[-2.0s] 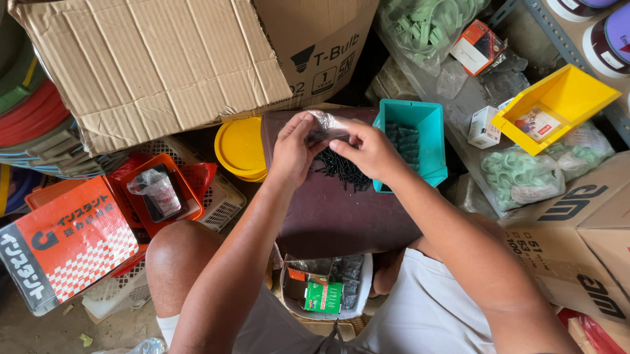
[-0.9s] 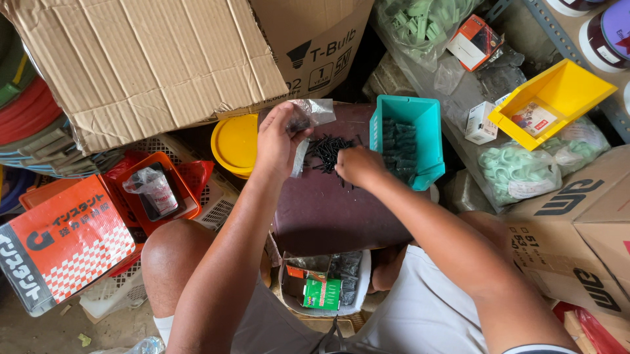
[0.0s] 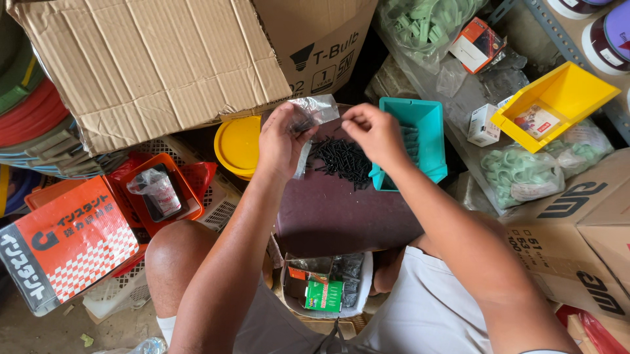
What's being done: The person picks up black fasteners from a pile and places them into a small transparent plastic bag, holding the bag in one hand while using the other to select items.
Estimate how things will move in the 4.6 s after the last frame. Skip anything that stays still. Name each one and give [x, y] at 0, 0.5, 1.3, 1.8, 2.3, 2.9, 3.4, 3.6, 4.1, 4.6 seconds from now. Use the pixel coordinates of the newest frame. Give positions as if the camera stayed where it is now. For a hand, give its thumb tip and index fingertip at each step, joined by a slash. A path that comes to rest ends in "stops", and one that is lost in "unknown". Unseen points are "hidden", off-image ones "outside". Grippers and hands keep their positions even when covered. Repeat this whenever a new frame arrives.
small clear plastic bag of black screws: [314, 111] [326, 120] [330, 124] [319, 117] [316, 118] [314, 113] [320, 116] [323, 119] [323, 122] [326, 124]
black screw: hidden hidden hidden hidden hidden hidden [348, 105] [339, 112] [343, 119] [335, 123]
left hand: [290, 106]/[294, 108] [306, 113]/[311, 113] [309, 113]/[318, 109] [297, 108]/[301, 108] [294, 109]/[297, 107] [291, 106]/[294, 106] [298, 108]/[301, 108] [302, 112]/[306, 111] [310, 114]/[313, 113] [311, 114]/[316, 113]
right hand: [346, 124]/[345, 117] [341, 123]/[333, 111] [332, 146]/[330, 126] [340, 145]/[339, 140] [325, 169]/[326, 169] [337, 129]/[336, 130] [353, 114]/[355, 103] [348, 117]/[346, 111] [338, 127]/[339, 115] [341, 130]/[336, 119]

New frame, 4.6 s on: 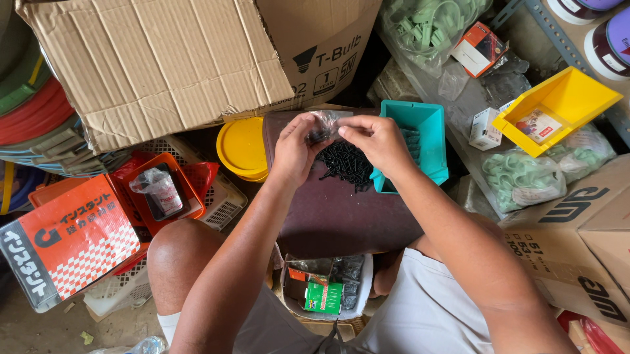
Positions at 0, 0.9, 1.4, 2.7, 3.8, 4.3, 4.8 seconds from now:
small clear plastic bag of black screws: [327, 125] [326, 122] [326, 125] [317, 119] [315, 116] [316, 115] [317, 123]
left hand: [312, 115]/[318, 114] [308, 114]/[315, 112] [311, 114]/[318, 112] [294, 110]/[300, 111] [289, 109]/[293, 108] [290, 107]/[293, 108] [303, 112]/[313, 108]
right hand: [342, 130]/[337, 120] [344, 124]/[339, 111] [338, 131]/[329, 125] [354, 116]/[350, 116] [323, 150]/[327, 157] [364, 104]/[358, 92] [324, 133]/[317, 120]

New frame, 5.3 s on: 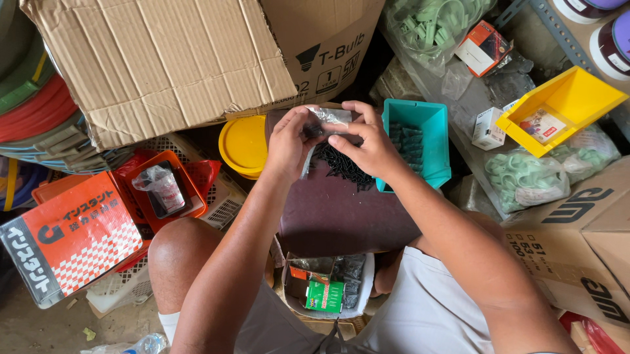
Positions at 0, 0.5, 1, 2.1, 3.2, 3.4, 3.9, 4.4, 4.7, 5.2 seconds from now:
small clear plastic bag of black screws: [328, 120] [314, 115] [315, 116] [315, 112] [326, 120] [329, 121] [331, 122] [330, 125] [330, 121] [317, 115]
left hand: [305, 109]/[315, 105] [290, 107]/[296, 108] [292, 108]/[296, 111] [291, 103]/[294, 106] [309, 112]/[316, 111] [312, 113]/[319, 113] [313, 113]/[322, 112] [315, 116]/[325, 112] [310, 112]/[319, 110] [293, 109]/[299, 112]
right hand: [331, 139]/[327, 123] [337, 147]/[334, 147] [333, 164]/[335, 164] [339, 148]/[336, 143] [337, 127]/[339, 110] [340, 128]/[340, 115] [345, 126]/[344, 114] [330, 140]/[330, 119] [337, 134]/[336, 120] [352, 128]/[350, 125]

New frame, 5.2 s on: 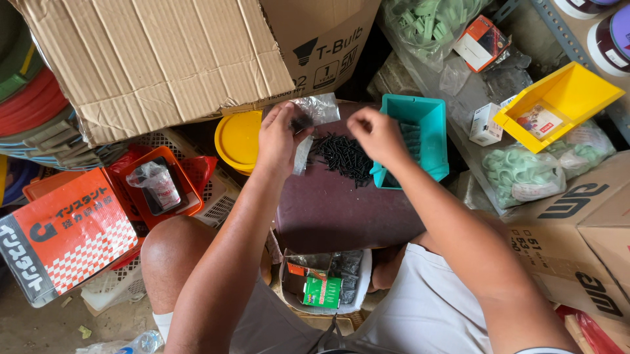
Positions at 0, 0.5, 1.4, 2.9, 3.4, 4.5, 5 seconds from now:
small clear plastic bag of black screws: [315, 110] [316, 112] [319, 108] [329, 117] [314, 112] [316, 107] [325, 113]
black screw: hidden hidden hidden hidden hidden [338, 120] [347, 107]
left hand: [290, 104]/[296, 107] [291, 105]/[297, 109] [293, 102]/[298, 104] [308, 107]/[315, 106] [289, 105]/[296, 107] [292, 103]/[297, 103] [303, 106]/[308, 107]
right hand: [350, 124]/[348, 120] [344, 160]/[344, 164] [357, 105]/[354, 98] [331, 133]/[330, 126] [337, 144]/[340, 142] [345, 125]/[344, 117] [352, 111]/[351, 102]

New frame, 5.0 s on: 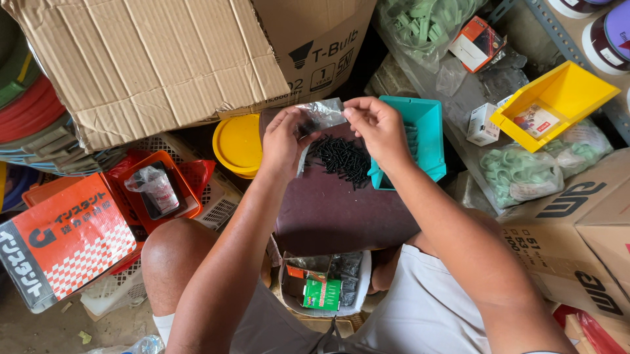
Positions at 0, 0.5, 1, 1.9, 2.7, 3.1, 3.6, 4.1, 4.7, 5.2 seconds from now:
right hand: [347, 113]/[346, 104] [327, 135]/[321, 117] [335, 130]/[331, 125] [335, 175]/[337, 177] [362, 103]/[361, 94] [345, 118]/[338, 107] [334, 130]/[325, 113] [330, 138]/[326, 124] [341, 177]/[340, 178] [328, 174]/[328, 174]

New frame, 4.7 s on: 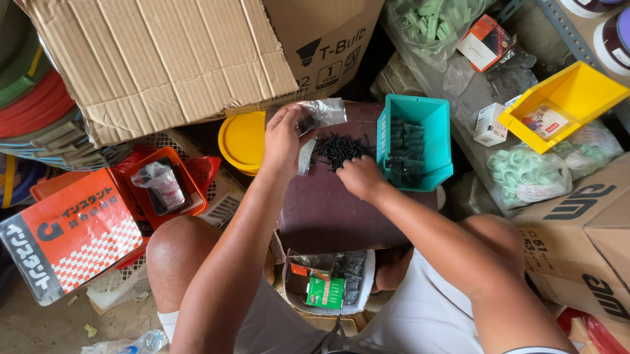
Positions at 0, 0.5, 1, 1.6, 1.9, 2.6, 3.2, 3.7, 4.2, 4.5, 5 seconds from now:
small clear plastic bag of black screws: [321, 114] [320, 111] [325, 109] [337, 116] [332, 120] [338, 117] [323, 111] [323, 112] [323, 110] [328, 112] [328, 120]
left hand: [298, 107]/[304, 108] [294, 107]/[300, 108] [300, 105]/[305, 107] [316, 111]/[324, 107] [318, 112]/[328, 108] [315, 110]/[326, 105] [296, 102]/[310, 102] [296, 101]/[307, 102] [297, 101]/[307, 101] [304, 101]/[317, 101] [313, 105]/[326, 106]
right hand: [347, 175]/[346, 176] [334, 172]/[334, 173] [364, 106]/[365, 99] [360, 110]/[354, 105] [340, 122]/[332, 111] [352, 119]/[352, 124] [339, 162]/[338, 164] [334, 162]/[334, 161] [363, 105]/[361, 99] [370, 103]/[360, 99] [347, 124]/[337, 111]

